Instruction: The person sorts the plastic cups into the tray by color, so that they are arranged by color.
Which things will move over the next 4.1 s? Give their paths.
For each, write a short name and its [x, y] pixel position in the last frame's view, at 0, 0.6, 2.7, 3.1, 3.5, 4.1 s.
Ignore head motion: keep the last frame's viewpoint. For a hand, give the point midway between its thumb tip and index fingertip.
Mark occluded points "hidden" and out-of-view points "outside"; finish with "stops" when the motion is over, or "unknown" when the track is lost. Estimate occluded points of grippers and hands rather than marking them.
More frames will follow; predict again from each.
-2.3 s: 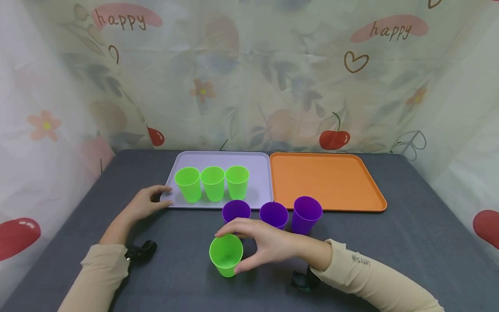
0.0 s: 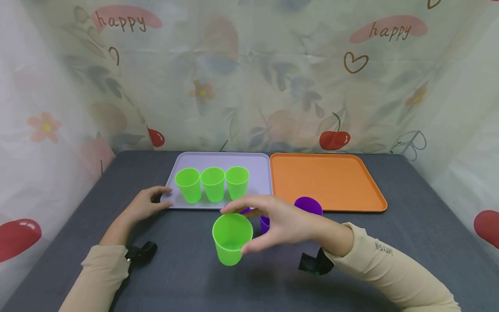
green plastic cup: [232, 238] [245, 206] [271, 166] [267, 173] [265, 177] [263, 180]
right hand: [234, 229] [247, 197] [269, 155] [267, 161] [264, 165] [263, 168]

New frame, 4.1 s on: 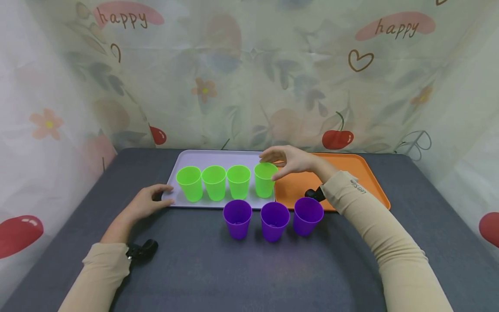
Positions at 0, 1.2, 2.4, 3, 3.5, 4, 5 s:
right hand: [265, 167] [263, 169] [315, 153] [367, 178] [372, 193] unknown

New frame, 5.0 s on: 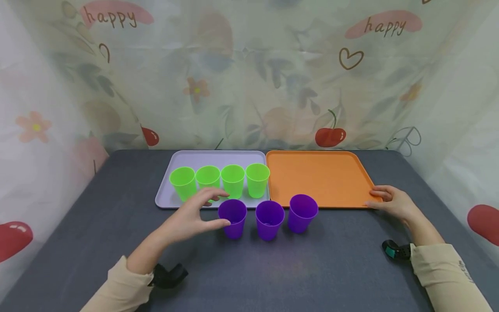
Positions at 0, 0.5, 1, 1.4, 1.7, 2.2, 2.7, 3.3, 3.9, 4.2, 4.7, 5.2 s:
purple plastic cup: [232, 218] [232, 219] [233, 219] [231, 214] [229, 208] [231, 190] [245, 172] [273, 162] [285, 164] [287, 170] [288, 177] [286, 179]
left hand: [231, 208] [234, 210] [234, 211] [232, 206] [230, 201] [232, 186] [247, 167] [272, 158] [283, 161] [285, 167] [286, 172] [285, 175]

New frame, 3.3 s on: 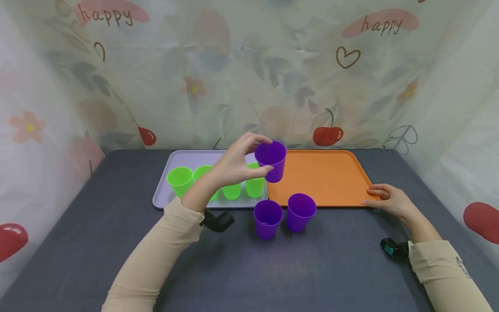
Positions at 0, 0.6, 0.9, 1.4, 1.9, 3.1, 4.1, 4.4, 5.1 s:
purple plastic cup: [271, 161] [283, 162] [285, 168] [286, 175] stops
left hand: [270, 157] [281, 160] [283, 166] [284, 171] [283, 174] [269, 167] [266, 211] [269, 212] [271, 211]

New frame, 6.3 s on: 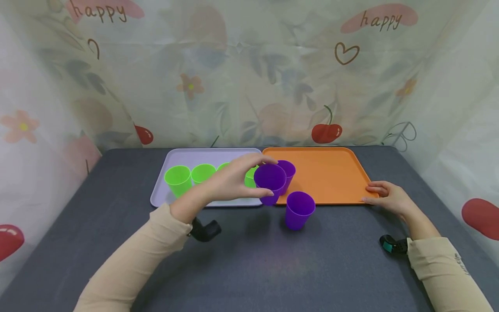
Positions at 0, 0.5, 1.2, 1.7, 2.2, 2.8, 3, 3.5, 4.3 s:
purple plastic cup: [270, 184] [283, 165] [307, 157] [317, 165] [312, 173] stops
left hand: [273, 179] [286, 160] [309, 153] [319, 161] [315, 168] [312, 170] [311, 170] [310, 170] [298, 169]

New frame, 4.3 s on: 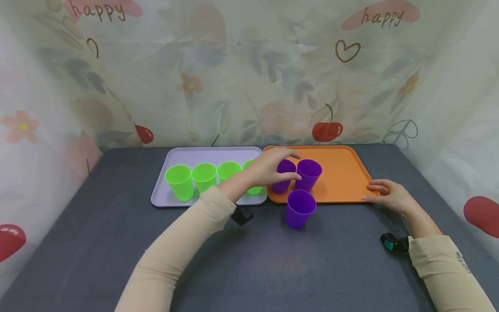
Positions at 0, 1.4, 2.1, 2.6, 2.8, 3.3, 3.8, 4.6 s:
purple plastic cup: [300, 209] [300, 209] [301, 209] [301, 206] [302, 205] [305, 201] [311, 196] [326, 186]
left hand: [298, 168] [302, 204] [303, 203] [303, 199] [304, 197] [307, 194] [313, 190] [328, 180]

